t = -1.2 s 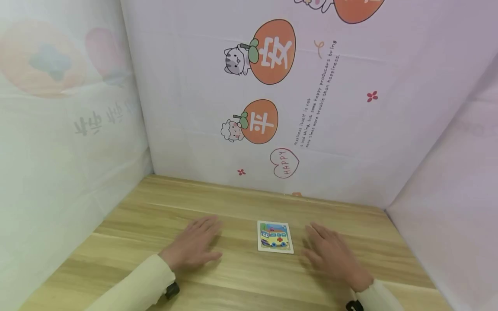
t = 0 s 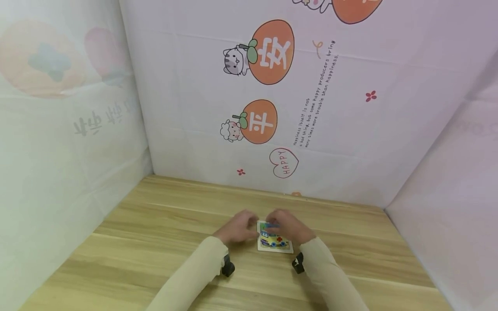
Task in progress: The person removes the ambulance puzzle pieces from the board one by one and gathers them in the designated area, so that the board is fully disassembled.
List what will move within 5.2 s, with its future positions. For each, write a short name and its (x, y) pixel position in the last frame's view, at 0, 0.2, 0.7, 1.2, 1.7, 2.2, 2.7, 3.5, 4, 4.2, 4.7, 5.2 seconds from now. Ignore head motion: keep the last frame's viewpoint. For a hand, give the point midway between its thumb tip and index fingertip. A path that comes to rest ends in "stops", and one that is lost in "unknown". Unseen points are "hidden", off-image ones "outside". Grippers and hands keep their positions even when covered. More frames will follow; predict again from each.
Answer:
green corner puzzle piece: (264, 226) (264, 226) (264, 227) (264, 226) (264, 226) (263, 225) (262, 226) (285, 223) (301, 227) stops
right hand: (271, 229) (270, 229) (269, 229) (271, 229) (271, 228) (273, 225) (271, 222) (293, 219) (309, 224) stops

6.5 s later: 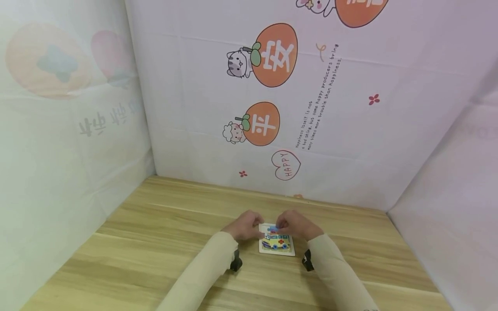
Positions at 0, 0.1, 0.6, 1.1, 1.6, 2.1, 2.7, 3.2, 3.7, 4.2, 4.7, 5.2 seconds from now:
blue and red edge puzzle piece: (274, 230) (274, 230) (273, 229) (274, 230) (274, 228) (274, 228) (284, 227) (306, 229) (323, 230) (324, 233) stops
right hand: (282, 231) (282, 232) (282, 233) (285, 229) (285, 226) (283, 226) (291, 225) (314, 227) (331, 229) (332, 233) (332, 232) (327, 229)

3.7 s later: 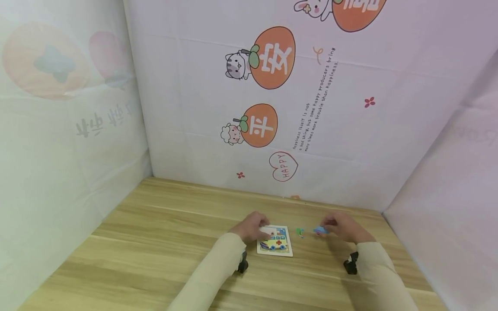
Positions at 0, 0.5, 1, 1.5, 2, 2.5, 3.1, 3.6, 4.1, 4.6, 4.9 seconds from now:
right hand: (328, 229) (329, 233) (329, 232) (324, 230) (297, 229) (287, 233) (287, 234) (288, 234) (287, 233) (289, 227) (289, 227)

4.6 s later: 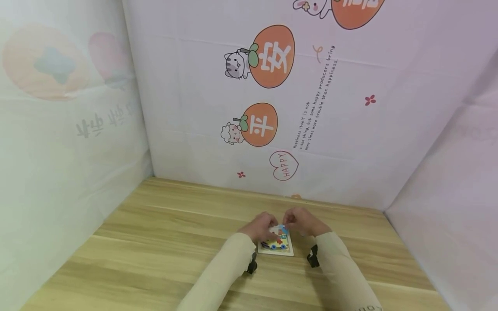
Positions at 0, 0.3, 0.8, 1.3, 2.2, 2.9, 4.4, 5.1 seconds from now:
light blue corner puzzle piece: (283, 231) (283, 230) (297, 228) (330, 231) (341, 237) hidden (342, 238) (342, 238)
left hand: (283, 233) (283, 233) (283, 232) (283, 233) (283, 232) (281, 229) (271, 240) (271, 238)
right hand: (290, 226) (290, 226) (302, 225) (335, 227) (346, 233) (321, 227) (272, 240) (274, 239)

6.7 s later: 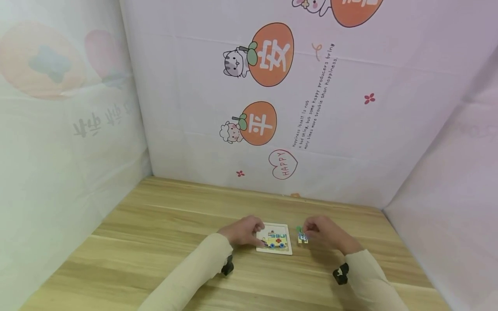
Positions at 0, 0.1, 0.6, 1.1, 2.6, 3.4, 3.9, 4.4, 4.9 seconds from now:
yellow center puzzle piece with blue windows: (272, 238) (272, 238) (272, 238) (272, 238) (273, 237) (274, 236) (284, 235) (315, 241) (327, 247)
right hand: (310, 234) (311, 235) (311, 239) (302, 235) (282, 236) (280, 230) (291, 229) (322, 232) (332, 240)

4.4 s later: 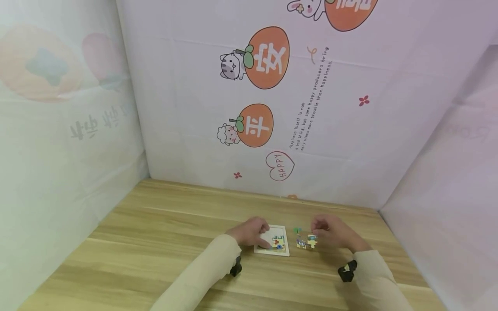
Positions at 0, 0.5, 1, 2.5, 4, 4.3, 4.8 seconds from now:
yellow center puzzle piece with blue windows: (312, 241) (324, 248) (322, 248) hidden hidden (322, 250) (322, 250)
puzzle piece with red cross: (279, 240) (279, 240) (279, 240) (278, 240) (280, 237) (291, 235) (322, 239)
right hand: (318, 232) (329, 241) (327, 243) (286, 240) (287, 233) (296, 231) (329, 233)

